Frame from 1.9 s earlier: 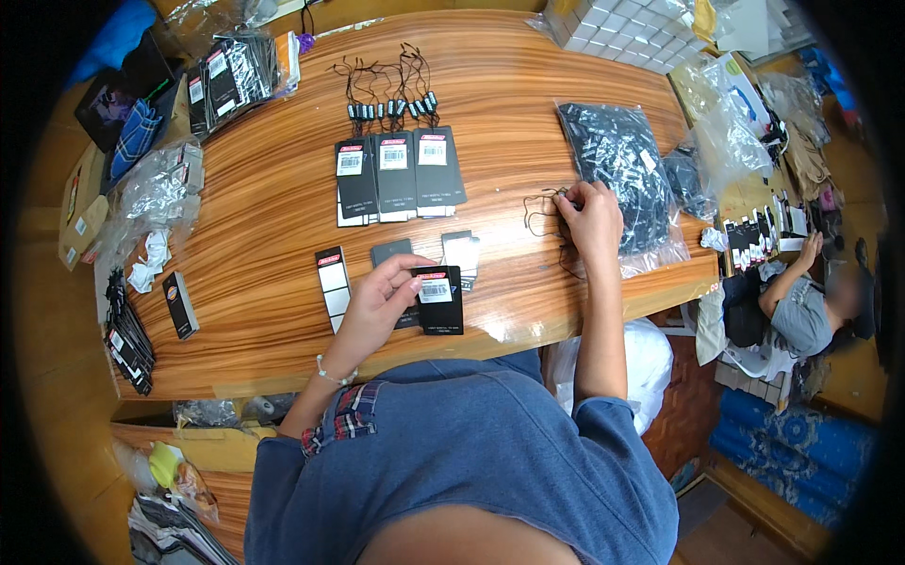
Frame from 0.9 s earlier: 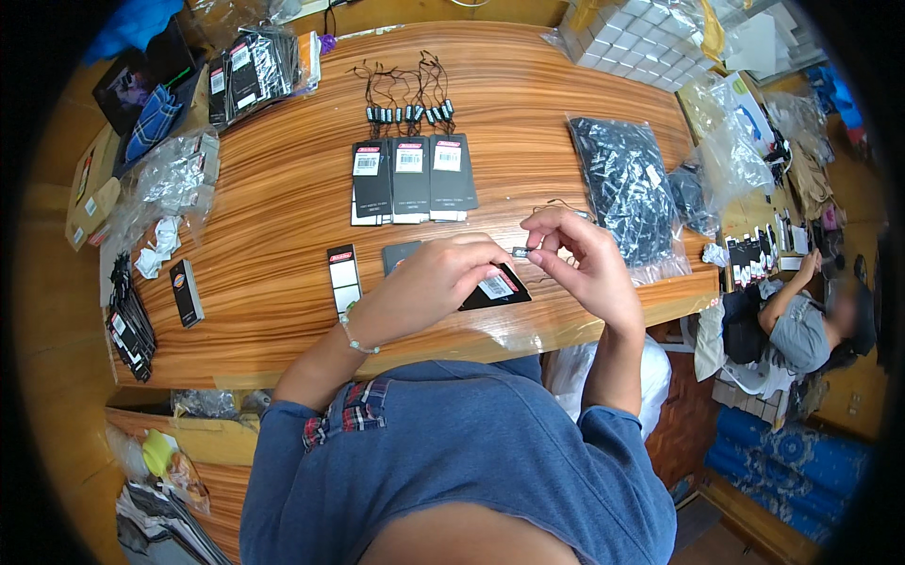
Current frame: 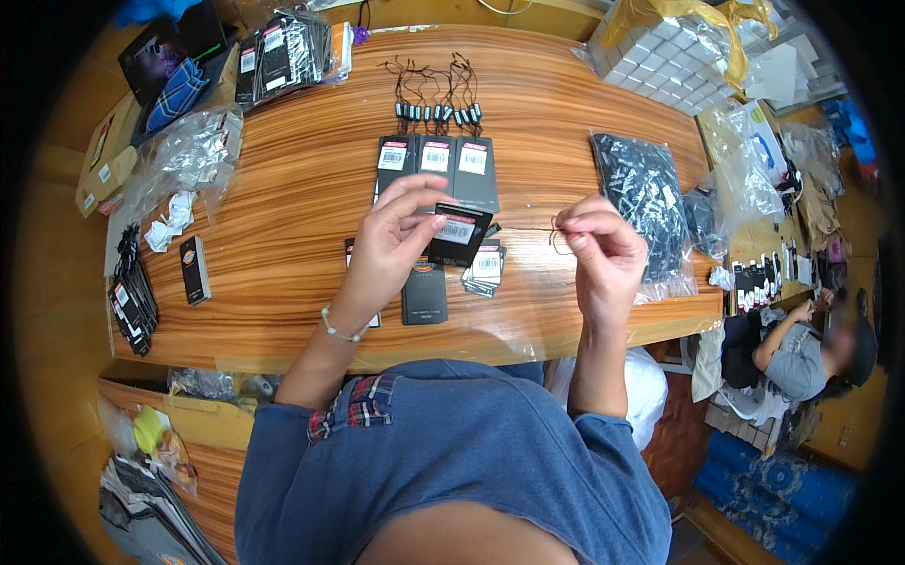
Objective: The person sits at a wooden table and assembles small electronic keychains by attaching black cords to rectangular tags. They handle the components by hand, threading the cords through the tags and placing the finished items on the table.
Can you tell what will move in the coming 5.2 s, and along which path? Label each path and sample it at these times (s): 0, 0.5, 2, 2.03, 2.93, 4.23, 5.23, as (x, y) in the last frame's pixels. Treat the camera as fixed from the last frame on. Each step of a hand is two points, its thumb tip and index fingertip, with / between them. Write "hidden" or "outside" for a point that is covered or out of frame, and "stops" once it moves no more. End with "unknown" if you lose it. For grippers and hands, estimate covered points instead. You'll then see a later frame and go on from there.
black hang tag with barcode label: (457, 236) (471, 220) (471, 240) (471, 239) (435, 257) stops
black cord with plastic seal: (557, 233) (493, 213) (481, 228) (480, 228) (488, 231) (446, 218) (437, 221)
narrow tag with white labels: (349, 254) (349, 254) (349, 254) (349, 254) (349, 254) (401, 247) (422, 237)
left hand: (442, 219)/(453, 204) (457, 212)/(458, 187) (462, 241)/(473, 226) (460, 240)/(471, 226) (366, 264)/(350, 209) (426, 235)/(430, 217) (419, 236)/(423, 215)
right hand: (571, 235)/(566, 222) (494, 220)/(500, 224) (484, 234)/(495, 222) (484, 235)/(492, 224) (508, 229)/(496, 203) (451, 225)/(462, 203) (442, 222)/(445, 191)

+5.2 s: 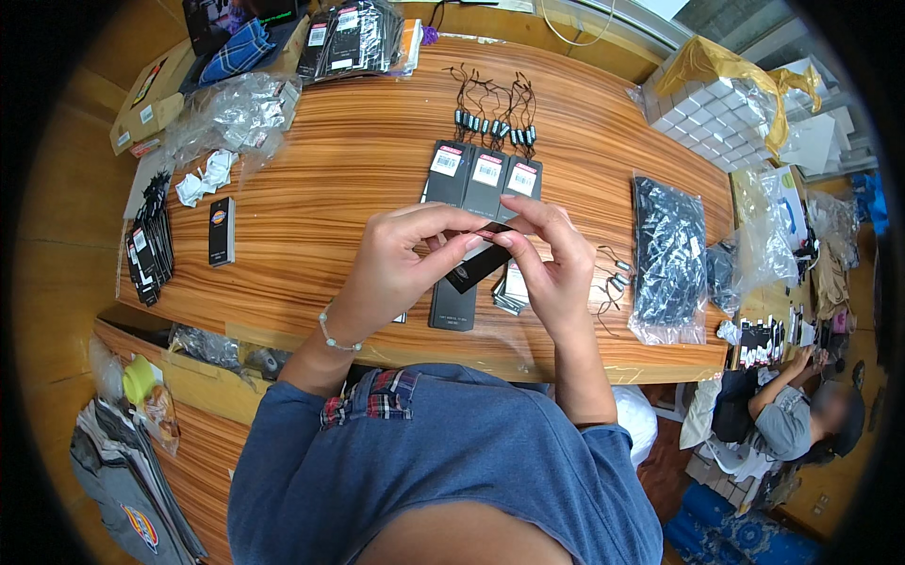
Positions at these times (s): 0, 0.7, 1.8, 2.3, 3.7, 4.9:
black hang tag with barcode label: (479, 263) (468, 266) (475, 261) (491, 260) (464, 288) (469, 305)
black cord with plastic seal: (492, 233) (492, 230) (523, 224) (521, 233) (462, 251) (475, 277)
narrow tag with white labels: (477, 246) (475, 252) (489, 230) (510, 240) hidden hidden
left hand: (474, 244)/(481, 225) (475, 240)/(486, 226) (458, 249)/(451, 235) (488, 242)/(480, 227) (465, 261)/(460, 243) (463, 281)/(478, 268)
right hand: (496, 235)/(505, 207) (494, 237)/(502, 212) (587, 188)/(572, 193) (594, 196)/(573, 198) (501, 254)/(494, 244) (503, 273)/(509, 250)

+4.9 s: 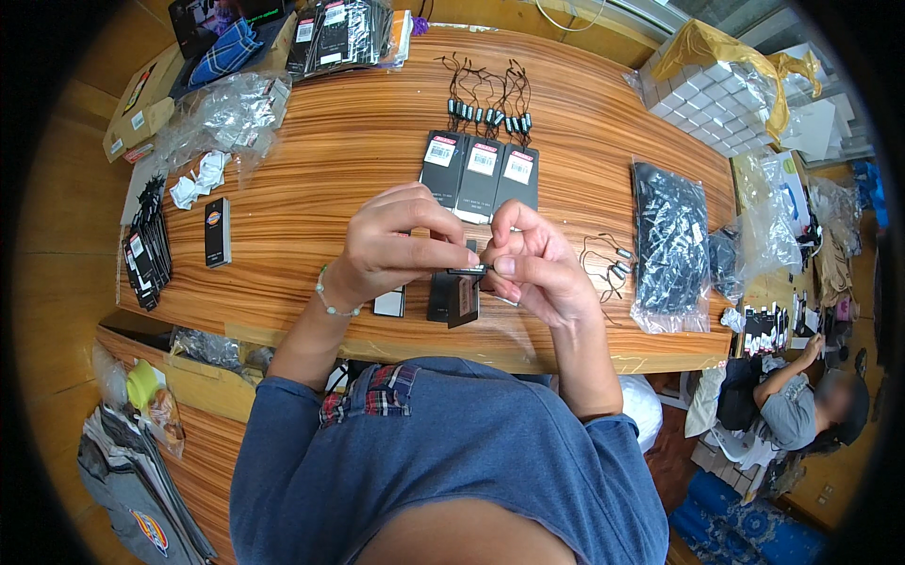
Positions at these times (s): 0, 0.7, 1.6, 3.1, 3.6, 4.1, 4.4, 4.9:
black hang tag with barcode label: (464, 298) (450, 293) (451, 296) (514, 270) (525, 293) (450, 168) (440, 170) (440, 170)
black cord with plastic seal: (470, 270) (469, 273) (468, 273) (532, 222) (571, 220) (508, 107) (476, 88) (461, 104)
narrow tag with white labels: hidden hidden hidden hidden (515, 328) (440, 214) (423, 210) (434, 212)
left hand: (457, 274)/(472, 260) (465, 277)/(471, 264) (466, 282)/(469, 265) (500, 255)/(497, 217) (529, 276)/(537, 250) (456, 143)/(459, 116) (443, 144)/(448, 126) (431, 189)/(420, 154)
right hand: (499, 265)/(504, 241) (487, 271)/(491, 252) (494, 272)/(493, 257) (556, 198)/(538, 195) (617, 190)/(591, 194) (561, 77)/(539, 79) (507, 29)/(493, 35) (468, 53)/(467, 61)

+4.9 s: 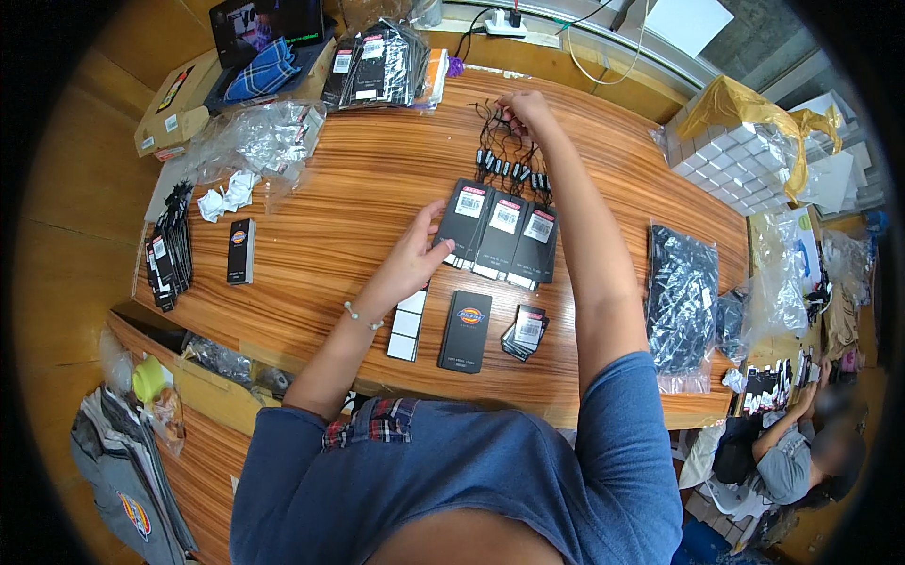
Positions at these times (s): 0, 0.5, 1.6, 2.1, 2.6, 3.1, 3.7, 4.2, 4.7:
black hang tag with barcode label: (465, 331) (465, 331) (486, 352) (513, 353) (539, 386) (577, 392) (554, 352) (556, 309) (550, 309)
black cord with plastic seal: hidden (627, 332) (627, 332) (625, 331) (649, 355) (615, 351) (601, 323) (576, 310) (563, 296)
left hand: (454, 240)/(446, 203) (464, 280)/(455, 226) (477, 331)/(489, 304) (493, 333)/(505, 307) (524, 370)/(534, 358) (570, 378)/(585, 369) (539, 336)/(552, 323) (534, 298)/(542, 278) (535, 298)/(539, 276)
right hand: (500, 100)/(499, 108) (551, 281)/(552, 265) (505, 336)/(514, 313) (630, 337)/(633, 335) (651, 365)/(653, 347) (607, 352)/(618, 341) (666, 318)/(672, 300) (574, 314)/(580, 305) (560, 301)/(568, 297)

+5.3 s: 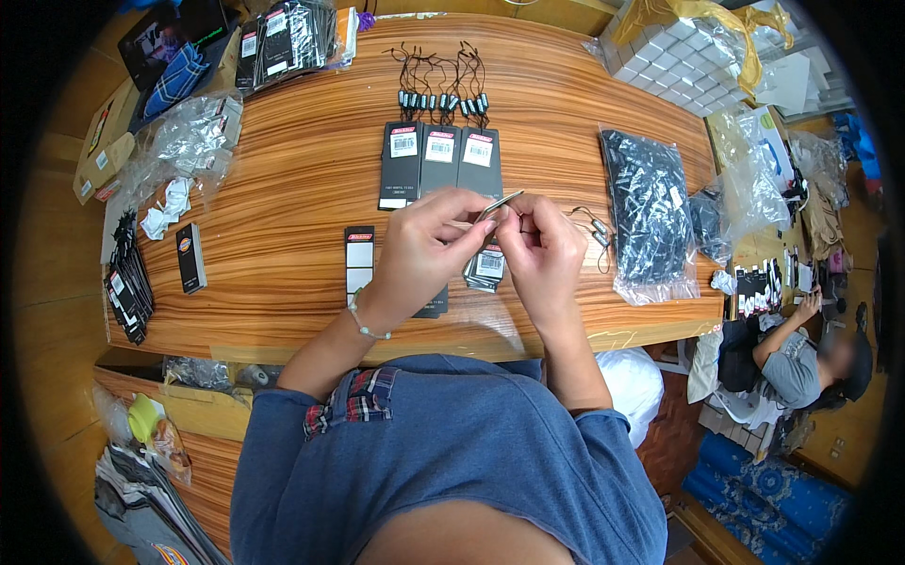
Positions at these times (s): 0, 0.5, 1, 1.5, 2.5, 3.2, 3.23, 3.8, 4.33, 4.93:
black hang tag with barcode label: (498, 206) (505, 226) (493, 238) (458, 246) (427, 215) (437, 231) (436, 231) (417, 242) (420, 232) (447, 222)
black cord with plastic seal: (506, 209) (502, 217) (517, 210) (481, 214) (427, 192) (442, 185) (441, 185) (431, 197) (449, 183) (449, 192)
narrow tag with white labels: (359, 261) (359, 261) (359, 261) (359, 261) (407, 224) (418, 204) (418, 205) (385, 187) (395, 195) (424, 197)
left hand: (486, 223)/(491, 205) (481, 234)/(486, 222) (462, 242)/(472, 227) (381, 253)/(368, 196) (405, 198)/(392, 178) (430, 206)/(435, 181) (430, 206)/(437, 183) (415, 221)/(429, 205) (382, 213)/(391, 209) (432, 209)/(423, 196)
right hand: (502, 213)/(510, 213) (506, 221)/(514, 211) (546, 179)/(537, 183) (534, 180)/(517, 177) (442, 194)/(445, 188) (455, 184)/(467, 174) (455, 185)/(467, 172) (458, 188)/(453, 191) (548, 130)/(531, 133) (549, 146)/(535, 138)

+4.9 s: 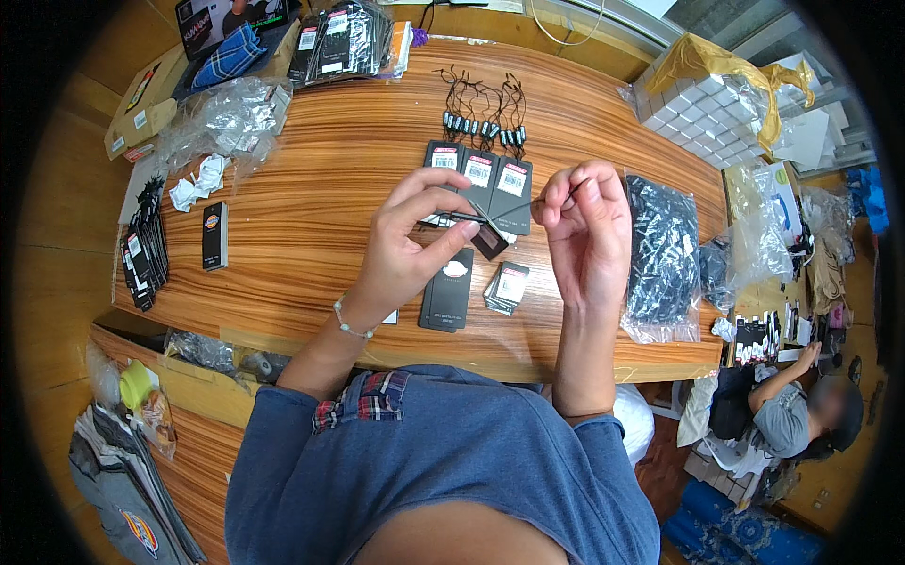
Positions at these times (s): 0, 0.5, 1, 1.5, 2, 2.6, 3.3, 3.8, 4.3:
black hang tag with barcode label: (488, 240) (483, 232) (467, 264) (467, 272) (471, 290) (520, 270) (483, 232) (475, 188) (475, 189)
black cord with plastic seal: (502, 213) (485, 205) (483, 226) (487, 241) (500, 249) (546, 221) (535, 163) (498, 115) (492, 122)
narrow tag with white labels: (474, 215) hidden hidden hidden hidden hidden (457, 274) (465, 228) (465, 229)
left hand: (473, 227)/(466, 214) (475, 216)/(488, 196) (477, 235)/(489, 211) (477, 241)/(490, 230) (490, 251)/(499, 239) (499, 238)/(509, 195) (496, 204)/(502, 183) (479, 161)/(475, 146) (462, 180)/(455, 160)
right hand: (588, 186)/(577, 177) (512, 218)/(515, 193) (506, 231)/(511, 199) (496, 243)/(512, 221) (502, 246)/(512, 220) (570, 181)/(551, 189) (582, 115)/(567, 112) (515, 68)/(503, 69) (502, 67)/(500, 67)

